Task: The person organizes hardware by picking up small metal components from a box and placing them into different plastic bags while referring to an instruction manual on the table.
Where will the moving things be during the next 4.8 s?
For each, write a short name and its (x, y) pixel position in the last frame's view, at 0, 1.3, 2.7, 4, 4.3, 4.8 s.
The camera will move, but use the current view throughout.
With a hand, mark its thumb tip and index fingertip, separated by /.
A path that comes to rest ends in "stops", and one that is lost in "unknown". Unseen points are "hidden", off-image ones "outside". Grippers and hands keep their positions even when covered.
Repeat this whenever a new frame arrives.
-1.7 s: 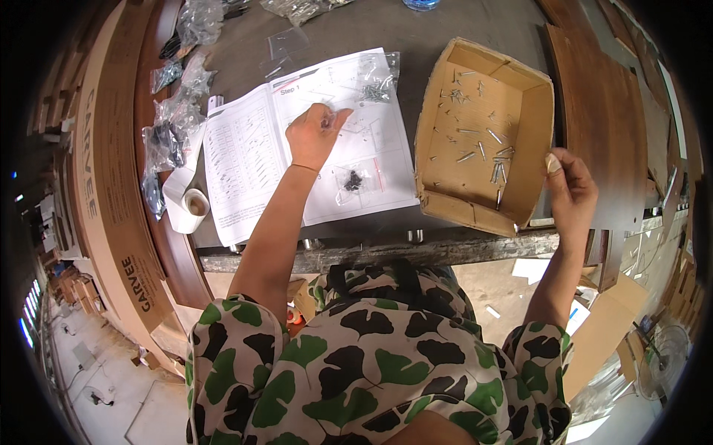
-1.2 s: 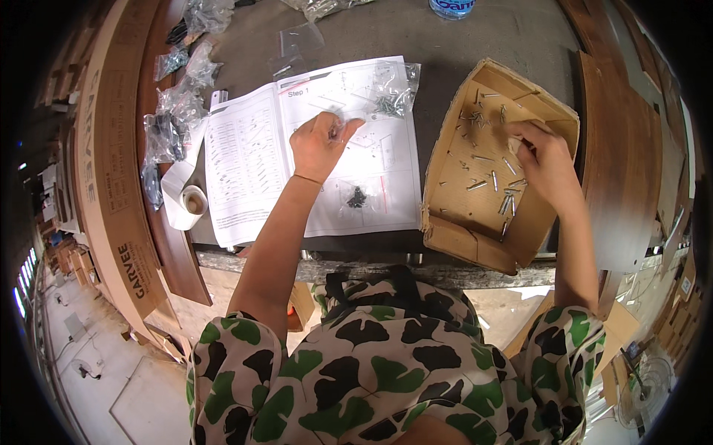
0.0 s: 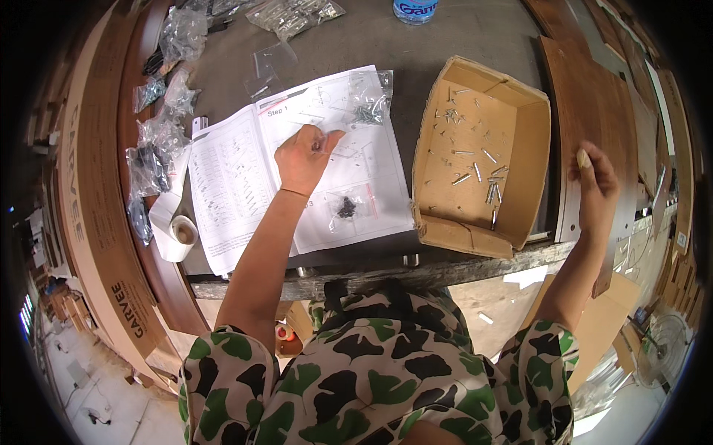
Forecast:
right hand: (582, 155)/(578, 144) (521, 206)/(522, 191) (511, 192)/(505, 175) (461, 217)/(462, 205) (438, 210)/(436, 198) (457, 155)/(455, 147)

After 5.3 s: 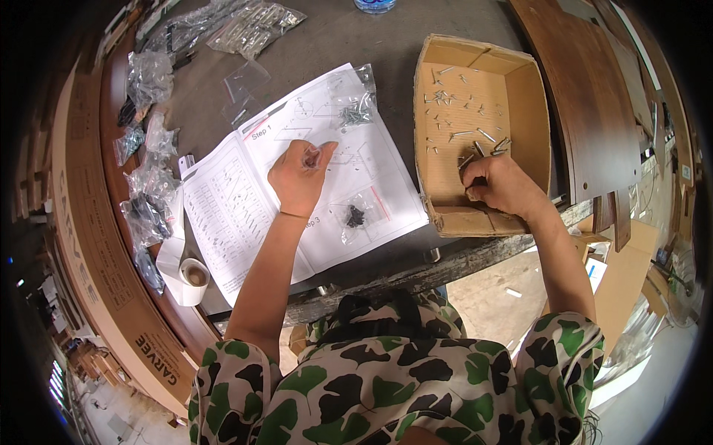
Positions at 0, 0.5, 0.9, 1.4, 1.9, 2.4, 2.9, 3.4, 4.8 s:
right hand: (474, 191)/(472, 182) (523, 123)/(521, 117) (499, 158)/(496, 140) (502, 143)/(491, 130) (501, 146)/(500, 137) (515, 171)/(512, 173) (508, 155)/(509, 155) (492, 113)/(488, 106) (473, 111)/(466, 98)

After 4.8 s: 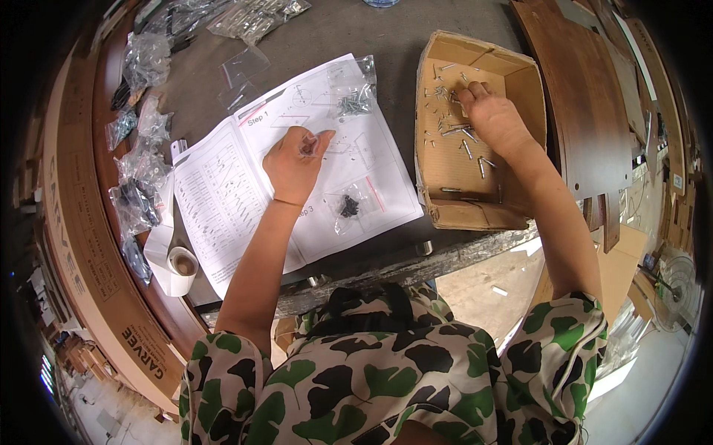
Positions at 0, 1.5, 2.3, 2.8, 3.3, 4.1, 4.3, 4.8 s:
right hand: (471, 108)/(464, 96) (474, 98)/(475, 95) (473, 139)/(475, 132) (486, 172)/(486, 165) (495, 147)/(497, 146) (479, 145)/(476, 137) (481, 132)/(478, 122) (469, 127)/(461, 118)

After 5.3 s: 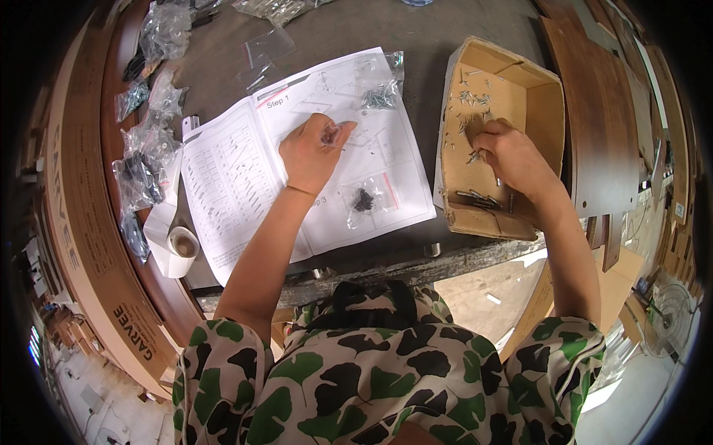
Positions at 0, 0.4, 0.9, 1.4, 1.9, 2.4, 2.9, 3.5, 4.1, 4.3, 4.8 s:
right hand: (488, 154)/(483, 150) (495, 191)/(486, 183) (494, 124)/(487, 113) (483, 128)/(479, 123) (508, 102)/(506, 80) (503, 98)/(496, 74) (502, 97)/(491, 76) (492, 102)/(482, 82) (476, 122)/(460, 91) (487, 138)/(474, 105) (474, 151)/(467, 115)

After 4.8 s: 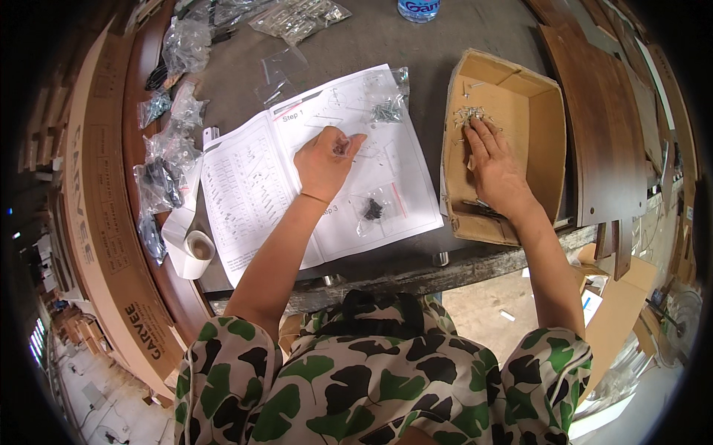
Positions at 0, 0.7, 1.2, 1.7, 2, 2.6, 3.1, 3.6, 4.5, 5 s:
left hand: (363, 140)/(340, 146) (363, 139)/(340, 145) (363, 140)/(341, 146) (361, 130)/(340, 137) (351, 129)/(333, 138) (350, 132)/(331, 143) stops
right hand: (479, 161)/(471, 126) (473, 155)/(462, 120) (523, 254)/(524, 239) (513, 261)/(516, 253) (518, 214)/(517, 203) (478, 183)/(457, 146) (481, 188)/(471, 148) (487, 178)/(486, 147) (497, 165)/(492, 128) (490, 167)/(476, 126)

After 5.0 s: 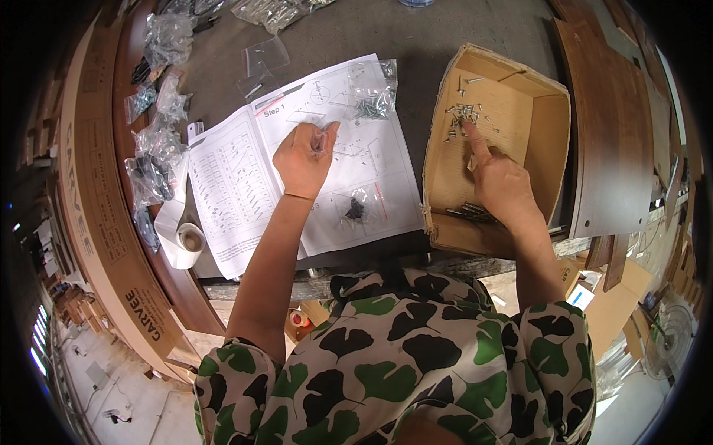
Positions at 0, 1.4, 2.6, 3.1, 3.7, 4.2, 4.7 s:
right hand: (483, 168)/(472, 123) (516, 134)/(504, 116) (486, 133)/(469, 118) (507, 144)/(493, 127) (496, 159)/(474, 126) (500, 156)/(477, 121) (502, 141)/(477, 105)

